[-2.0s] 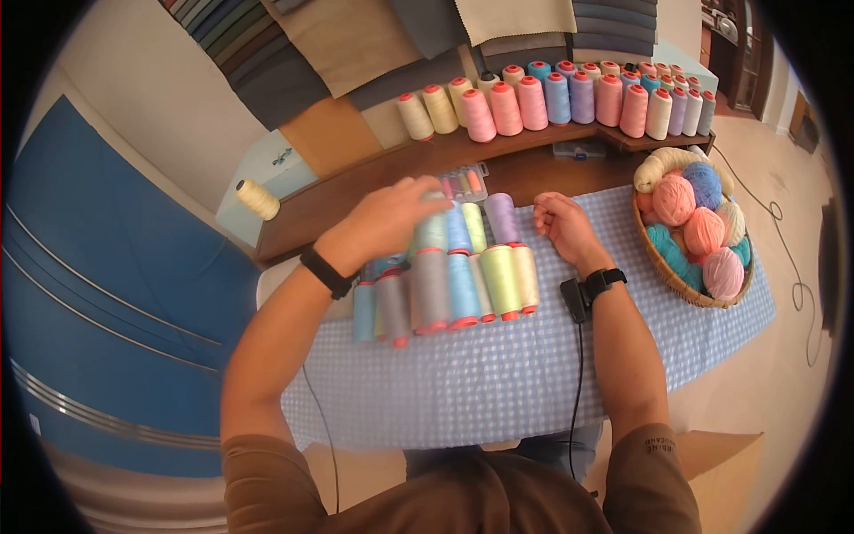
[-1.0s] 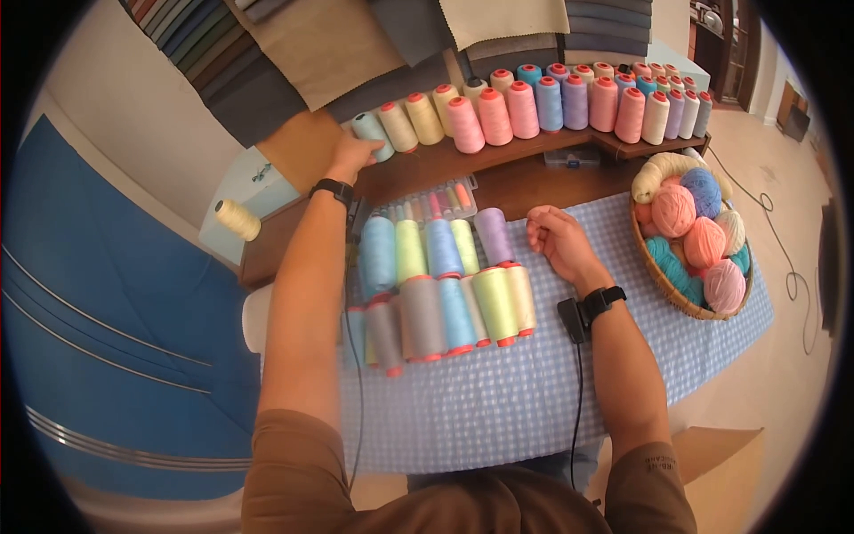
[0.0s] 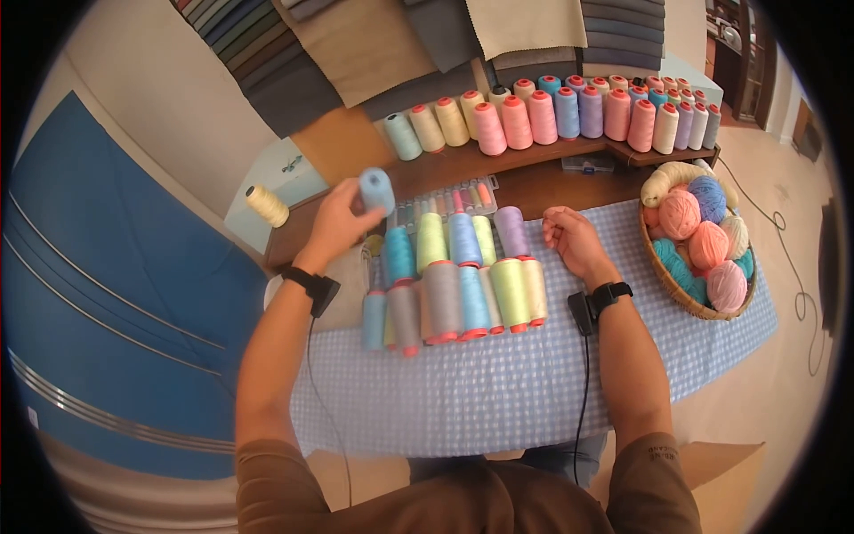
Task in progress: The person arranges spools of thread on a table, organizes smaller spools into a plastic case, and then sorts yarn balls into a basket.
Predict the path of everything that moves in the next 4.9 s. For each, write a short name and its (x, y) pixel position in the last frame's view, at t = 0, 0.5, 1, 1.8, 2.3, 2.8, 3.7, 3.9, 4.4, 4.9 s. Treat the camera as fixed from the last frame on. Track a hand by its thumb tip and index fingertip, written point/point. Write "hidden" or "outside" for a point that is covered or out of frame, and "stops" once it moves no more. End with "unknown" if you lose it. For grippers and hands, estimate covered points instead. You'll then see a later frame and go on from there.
light blue thread spool: (378, 192) (374, 143) (381, 143) stops
gray thread spool: (440, 300) (440, 300) (440, 300) (439, 243) (458, 139) stops
light green thread spool: (511, 294) (511, 294) (511, 294) (511, 294) (511, 294) (511, 294) (464, 192) (426, 156) (436, 142) (437, 143)
left hand: (381, 212)/(370, 188) (385, 149)/(375, 146) (379, 184)/(377, 176) (438, 264)/(441, 229) (469, 147)/(454, 148) (460, 176)/(457, 165) (464, 218)/(464, 177) (436, 165)/(428, 159) (440, 155)/(425, 148) (520, 286)/(539, 282)

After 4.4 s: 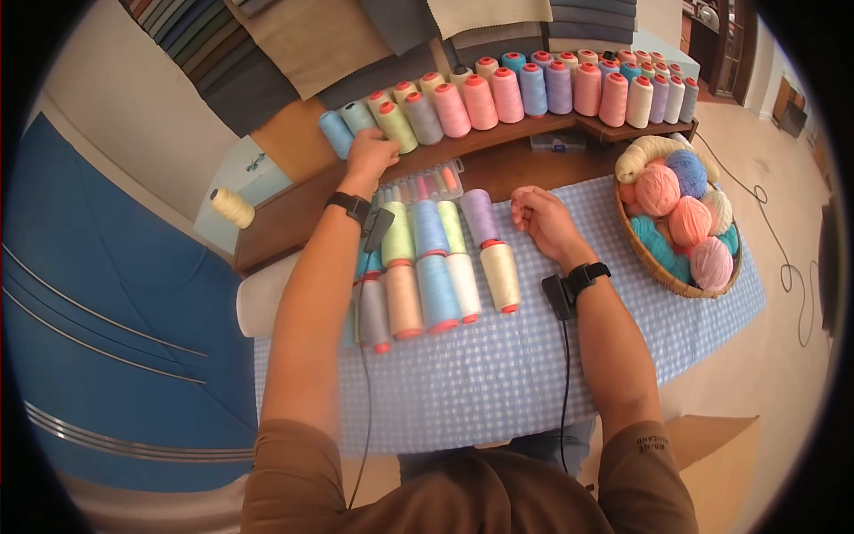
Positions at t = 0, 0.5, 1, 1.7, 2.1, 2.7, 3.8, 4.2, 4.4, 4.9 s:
cream thread spool: (500, 276) (504, 291) (428, 179) (372, 138) stops
periwinkle blue thread spool: (428, 227) (428, 227) (428, 227) (428, 227) (428, 227) (425, 201) (347, 149) stops
lavender thread spool: (479, 215) (479, 215) (479, 215) (479, 215) (479, 215) (479, 215) (479, 215) (486, 233) (490, 233) (330, 172)
left hand: (400, 141)/(386, 135) (490, 273)/(510, 267) (434, 211)/(427, 177) (376, 153)/(358, 144) (409, 192)/(397, 173) (433, 206)/(404, 187) (357, 163)/(342, 150) (474, 223)/(495, 217) (479, 220)/(496, 216) (341, 188)/(322, 172)

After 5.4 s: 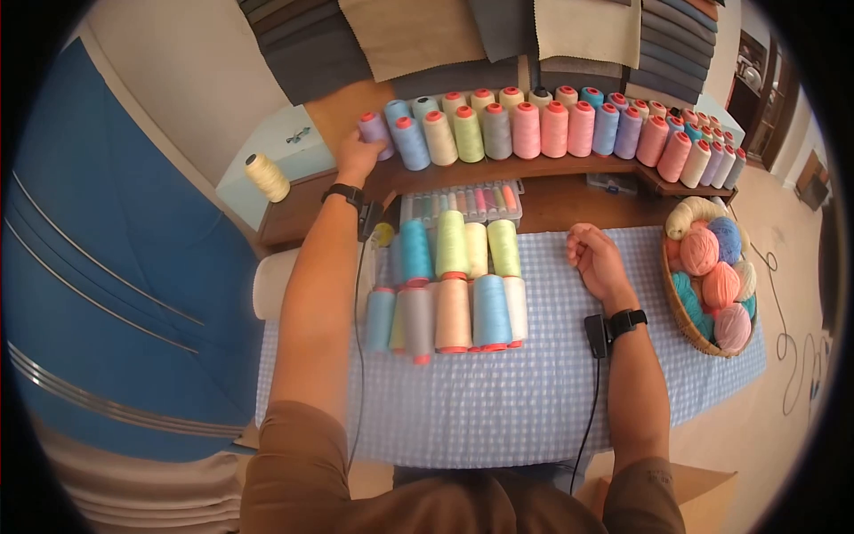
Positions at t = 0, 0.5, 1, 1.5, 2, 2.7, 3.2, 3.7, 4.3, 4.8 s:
light green thread spool: (452, 243) (452, 243) (455, 244) (335, 153) (351, 136) stops
sky blue thread spool: (491, 311) (491, 311) (491, 311) (491, 311) (491, 311) (497, 309) (503, 362) (492, 388) (375, 154) (384, 149)
left hand: (384, 143)/(372, 134) (407, 191)/(415, 172) (467, 242)/(435, 215) (342, 151)/(334, 148) (357, 146)/(348, 135) (508, 337)/(493, 279) (517, 362)/(515, 325) (490, 410)/(500, 366) (387, 156)/(373, 153) (385, 190)/(377, 172)

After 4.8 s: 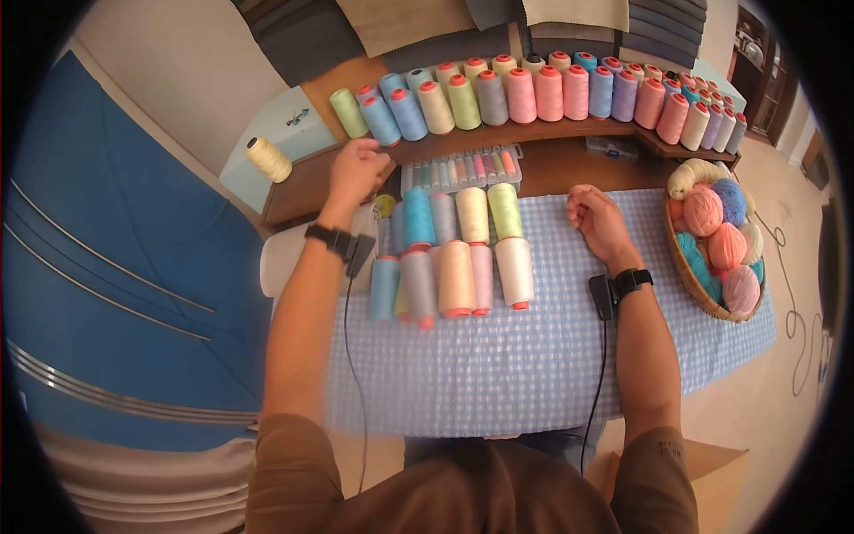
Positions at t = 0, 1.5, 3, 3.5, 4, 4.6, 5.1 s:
peach thread spool: (455, 278) (354, 128) stops
gray thread spool: (419, 287) (419, 287) (314, 136) (329, 123) (311, 120) stops
dusty pink thread spool: (482, 278) (482, 278) (482, 278) (482, 278) (482, 278) (487, 288) (327, 156)
left hand: (384, 159)/(375, 144) (358, 136)/(344, 127) (327, 139)/(320, 138) (334, 141)/(321, 131) (431, 240)/(442, 222) (469, 291)/(491, 269) (333, 160)/(323, 161)

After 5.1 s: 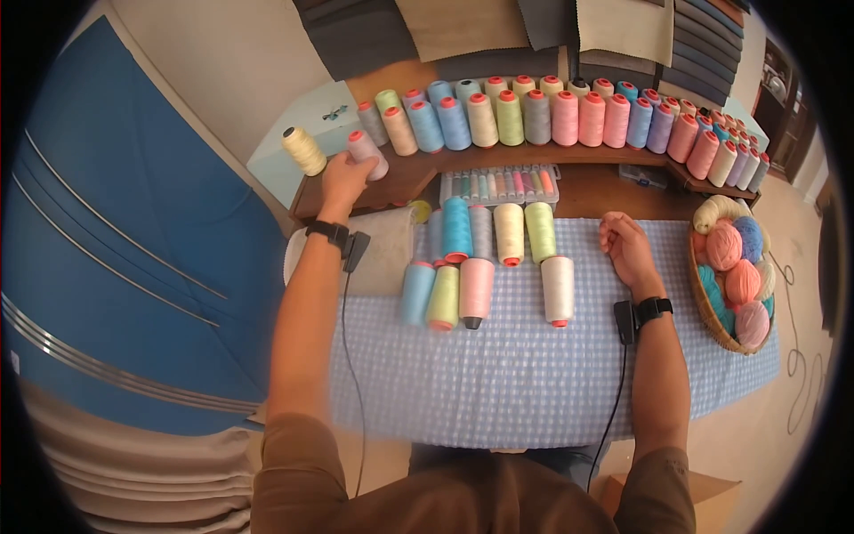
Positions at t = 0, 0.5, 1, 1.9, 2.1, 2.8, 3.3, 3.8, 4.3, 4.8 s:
dusty pink thread spool: (368, 155) (375, 136) stops
white thread spool: (558, 290) (558, 290) (562, 296) (335, 158) (346, 149) (352, 142) stops
pink thread spool with black core: (475, 291) (475, 291) (475, 291) (475, 291) (475, 291) (475, 291) (484, 313) (334, 182) (332, 150) (332, 151)
left hand: (375, 159)/(363, 159) (375, 159)/(362, 147) (550, 286)/(573, 276) (346, 159)/(327, 159) (356, 152)/(337, 150) (401, 216)/(405, 205) (483, 300)/(499, 294) (347, 191)/(331, 184) (337, 162)/(322, 157) (358, 182)/(351, 173)

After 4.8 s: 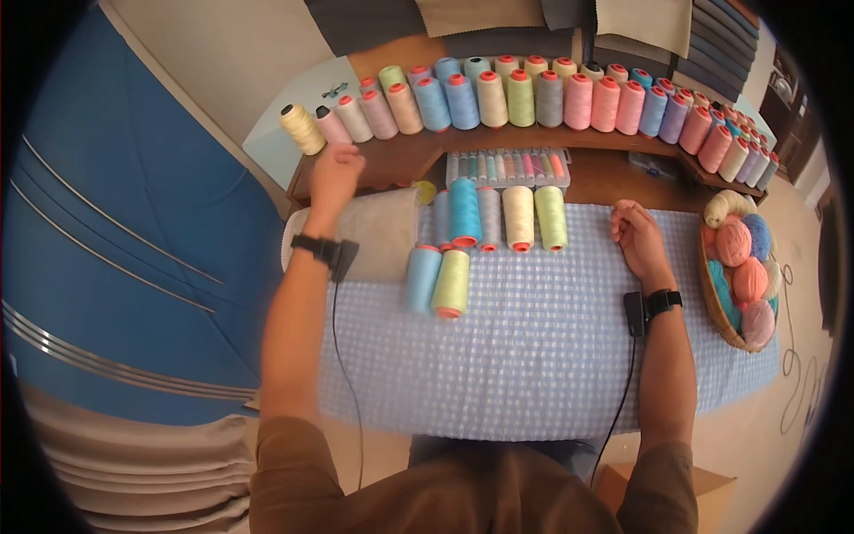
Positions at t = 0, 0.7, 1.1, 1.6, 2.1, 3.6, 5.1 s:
light green thread spool: (451, 283) (476, 280) (445, 257) (304, 165) (311, 142) stops
light blue thread spool: (423, 279) (423, 279) (423, 279) (423, 279) (423, 279) (311, 217) (291, 162)
left hand: (360, 161)/(353, 152) (486, 309)/(465, 276) (443, 281)/(442, 258) (315, 171)/(297, 171) (315, 160)/(303, 153) (330, 230)/(314, 215) (480, 214)/(446, 196)

